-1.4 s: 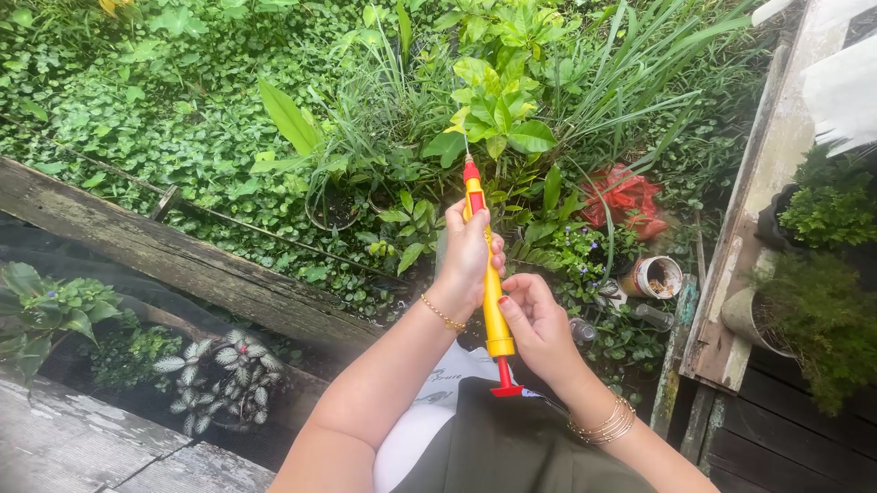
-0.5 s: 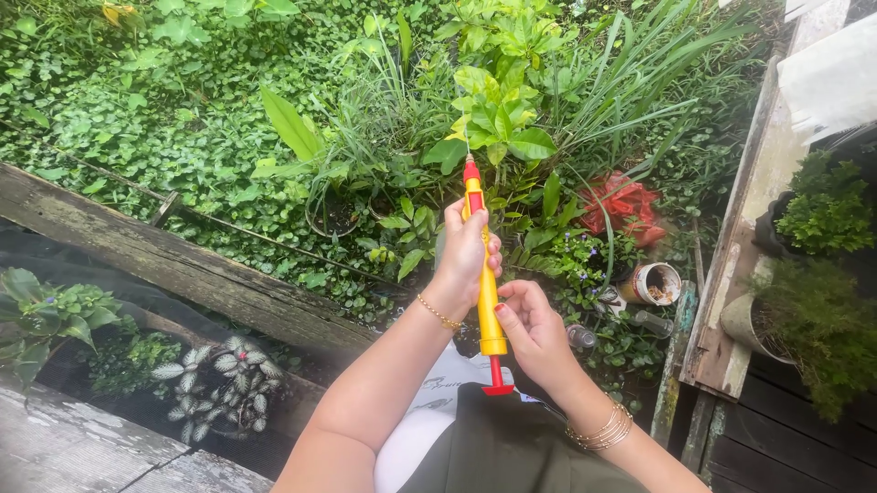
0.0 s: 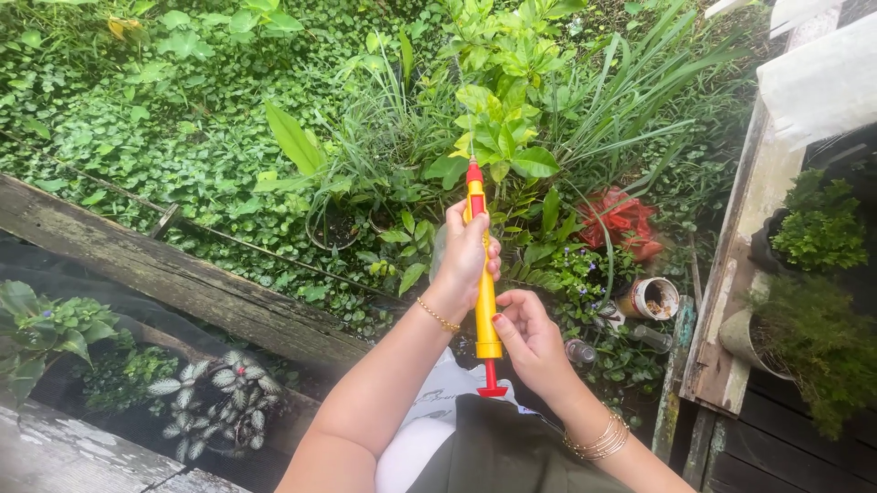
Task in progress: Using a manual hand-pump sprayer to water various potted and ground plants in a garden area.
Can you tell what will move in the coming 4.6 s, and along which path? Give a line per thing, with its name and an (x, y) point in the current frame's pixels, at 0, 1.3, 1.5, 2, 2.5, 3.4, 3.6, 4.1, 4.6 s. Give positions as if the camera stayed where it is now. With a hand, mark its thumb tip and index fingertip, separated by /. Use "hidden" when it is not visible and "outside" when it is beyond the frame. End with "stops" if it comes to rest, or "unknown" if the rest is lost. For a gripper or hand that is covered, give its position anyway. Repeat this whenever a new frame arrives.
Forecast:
yellow and red pump sprayer with clear bottle: (484, 278) (467, 270) (466, 270) (465, 268) (459, 263) (457, 249) (457, 248) (454, 240) (453, 236)
left hand: (481, 215)/(478, 204) (466, 206)/(462, 196) (466, 207)/(461, 197) (463, 207)/(460, 195) (456, 202)/(452, 189) (459, 189)/(456, 174) (459, 188)/(456, 173) (457, 181)/(454, 164) (454, 177)/(452, 161)
right hand: (500, 317)/(499, 301) (477, 273)/(474, 293) (478, 274)/(474, 293) (477, 274)/(470, 291) (474, 278)/(463, 294) (470, 270)/(458, 282) (469, 270)/(459, 282) (466, 268)/(458, 279) (461, 282)/(465, 276)

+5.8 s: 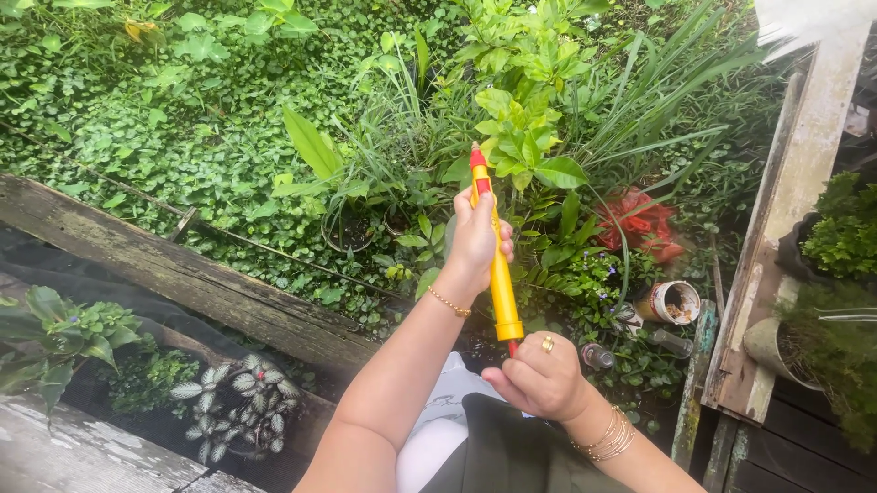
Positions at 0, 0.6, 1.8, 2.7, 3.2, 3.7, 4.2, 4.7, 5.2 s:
yellow and red pump sprayer with clear bottle: (497, 262) (526, 286) (589, 347) (576, 343) (572, 347) (549, 338) (538, 334) (553, 345) (547, 345)
left hand: (486, 193)/(490, 193) (505, 207)/(501, 206) (562, 260)/(553, 256) (539, 258)/(530, 256) (539, 265)/(534, 262) (516, 256)/(508, 252) (503, 253)/(498, 251) (523, 265)/(515, 262) (514, 264)/(509, 260)
right hand: (488, 374)/(512, 373) (541, 399)/(557, 404) (625, 482)/(648, 481) outside (623, 468)/(644, 476) (592, 463)/(608, 466) (589, 469)/(607, 476) (587, 455)/(599, 466) (588, 470)/(602, 477)

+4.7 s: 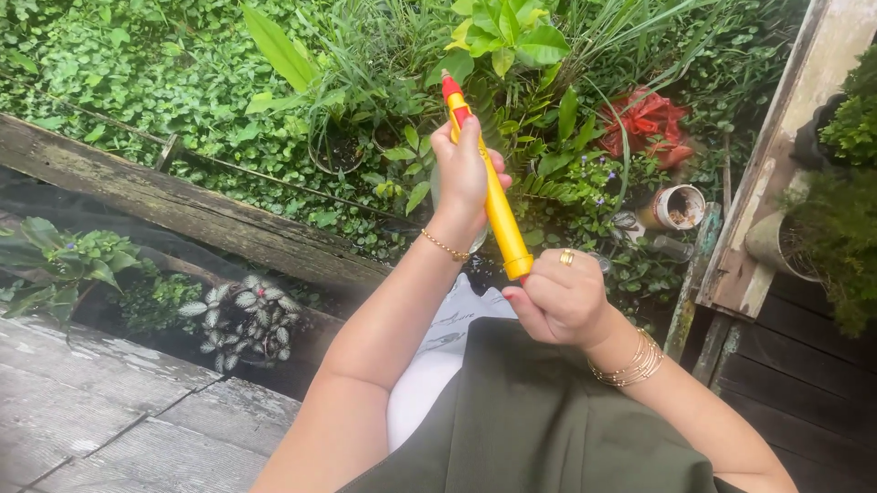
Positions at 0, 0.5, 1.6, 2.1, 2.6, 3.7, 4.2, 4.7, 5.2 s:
yellow and red pump sprayer with clear bottle: (493, 196) (487, 195) (483, 187) (475, 184) (477, 179) (479, 179) (487, 186) (470, 175) (472, 178)
left hand: (465, 117)/(464, 122) (456, 116)/(456, 119) (451, 110)/(454, 116) (444, 109)/(448, 115) (444, 104)/(447, 108) (449, 110)/(454, 116) (465, 110)/(463, 115) (440, 102)/(441, 107) (444, 107)/(443, 113)
right hand: (514, 288)/(533, 304) (513, 300)/(534, 313) (523, 279)/(550, 298) (519, 306)/(545, 316) (523, 298)/(547, 308) (520, 291)/(555, 304) (510, 292)/(532, 303) (509, 304)/(532, 312) (510, 295)/(534, 305)

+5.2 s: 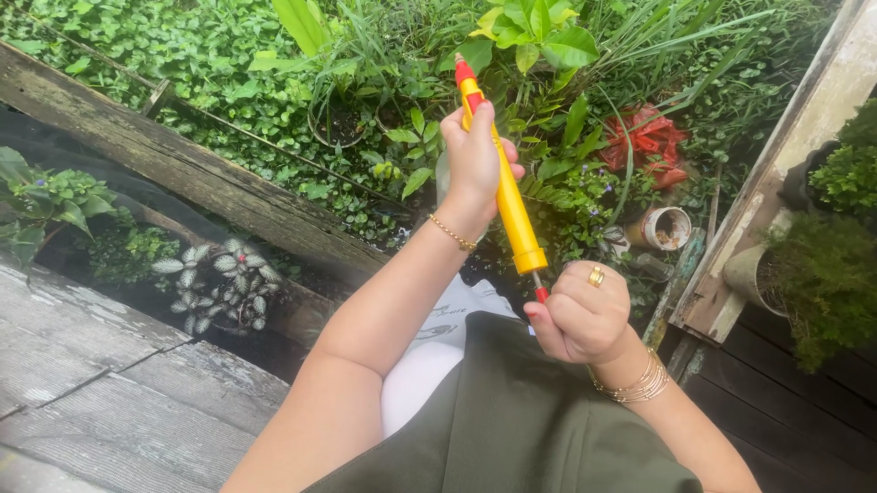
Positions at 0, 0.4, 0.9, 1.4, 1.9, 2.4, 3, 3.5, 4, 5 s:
left hand: (483, 102)/(477, 108) (483, 107)/(477, 112) (484, 111)/(478, 115) (492, 113)/(484, 111) (498, 112)/(489, 109) (502, 115)/(492, 111) (501, 121)/(491, 117) (500, 114)/(489, 112) (498, 107)/(488, 104) (486, 100)/(476, 96)
right hand: (533, 307)/(551, 318) (532, 301)/(550, 316) (527, 290)/(545, 311) (521, 261)/(526, 223) (518, 258)/(524, 215) (520, 257)/(527, 215) (525, 256)/(528, 218) (522, 254)/(525, 216) (518, 249)/(523, 211) (509, 245)/(513, 202)

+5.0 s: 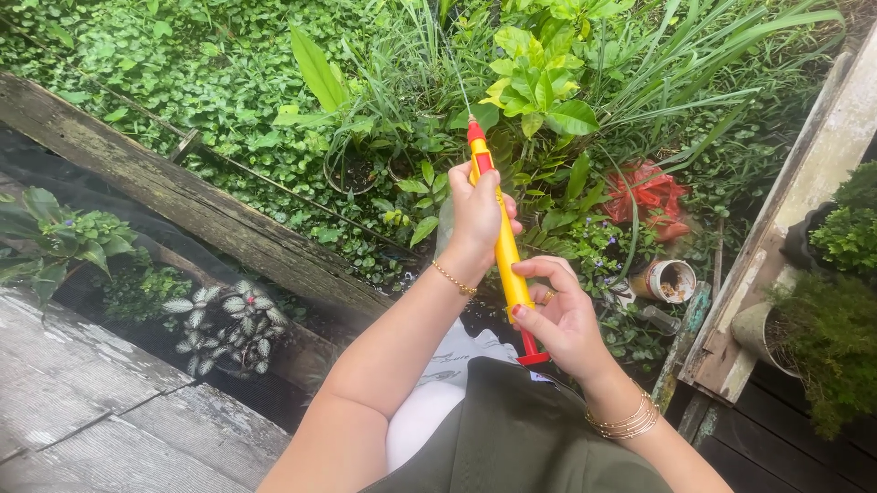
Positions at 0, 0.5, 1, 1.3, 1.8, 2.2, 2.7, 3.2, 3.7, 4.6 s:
yellow and red pump sprayer with clear bottle: (504, 241) (514, 242) (514, 240) (508, 236) (508, 233) (509, 229) (522, 236) (541, 255) (538, 251) (572, 274)
left hand: (493, 173)/(484, 167) (504, 172)/(496, 167) (504, 170)/(497, 164) (499, 165)/(492, 159) (500, 162)/(493, 156) (501, 160)/(495, 154) (513, 168)/(505, 162) (533, 188)/(525, 185) (529, 186)/(521, 181) (585, 208)/(575, 202)
right hand: (513, 308)/(517, 267) (521, 308)/(525, 270) (519, 307)/(524, 267) (514, 306)/(519, 265) (513, 302)/(519, 261) (514, 299)/(520, 258) (531, 296)/(535, 262) (551, 306)/(551, 276) (546, 307)/(548, 277) (558, 336)/(560, 317)

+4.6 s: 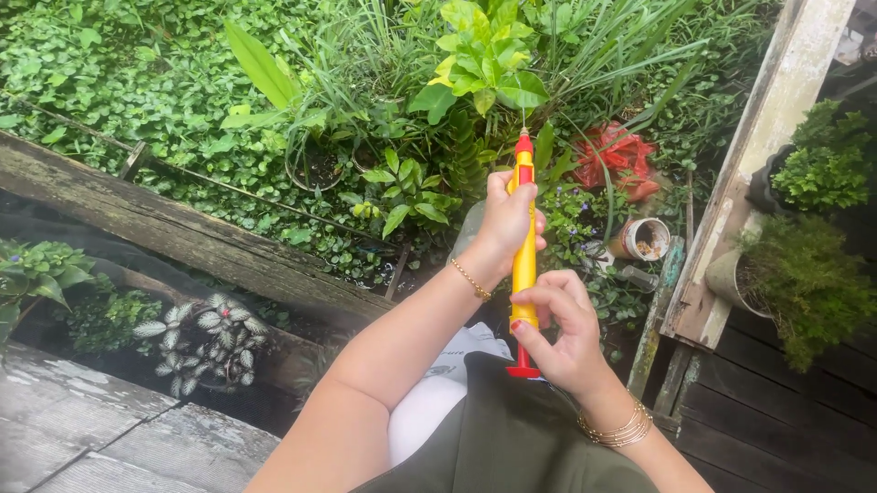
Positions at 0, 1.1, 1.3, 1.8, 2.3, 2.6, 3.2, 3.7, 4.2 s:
yellow and red pump sprayer with clear bottle: (525, 256) (516, 272) (516, 270) (499, 262) (469, 240) (466, 247) (476, 256) (475, 261) (455, 267)
left hand: (532, 187)/(524, 180) (503, 204)/(495, 200) (503, 203)/(494, 200) (482, 179)/(474, 179) (443, 157)/(440, 156) (440, 158)/(442, 157) (454, 161)/(452, 162) (455, 170)/(456, 171) (427, 173)/(429, 174)
right hand: (514, 322)/(515, 302) (523, 370)/(538, 378) (527, 367)/(545, 375) (509, 368)/(542, 378) (511, 383)/(538, 391) (497, 395)/(523, 399) (489, 393)/(512, 398) (485, 405)/(507, 411) (479, 387)/(502, 395)

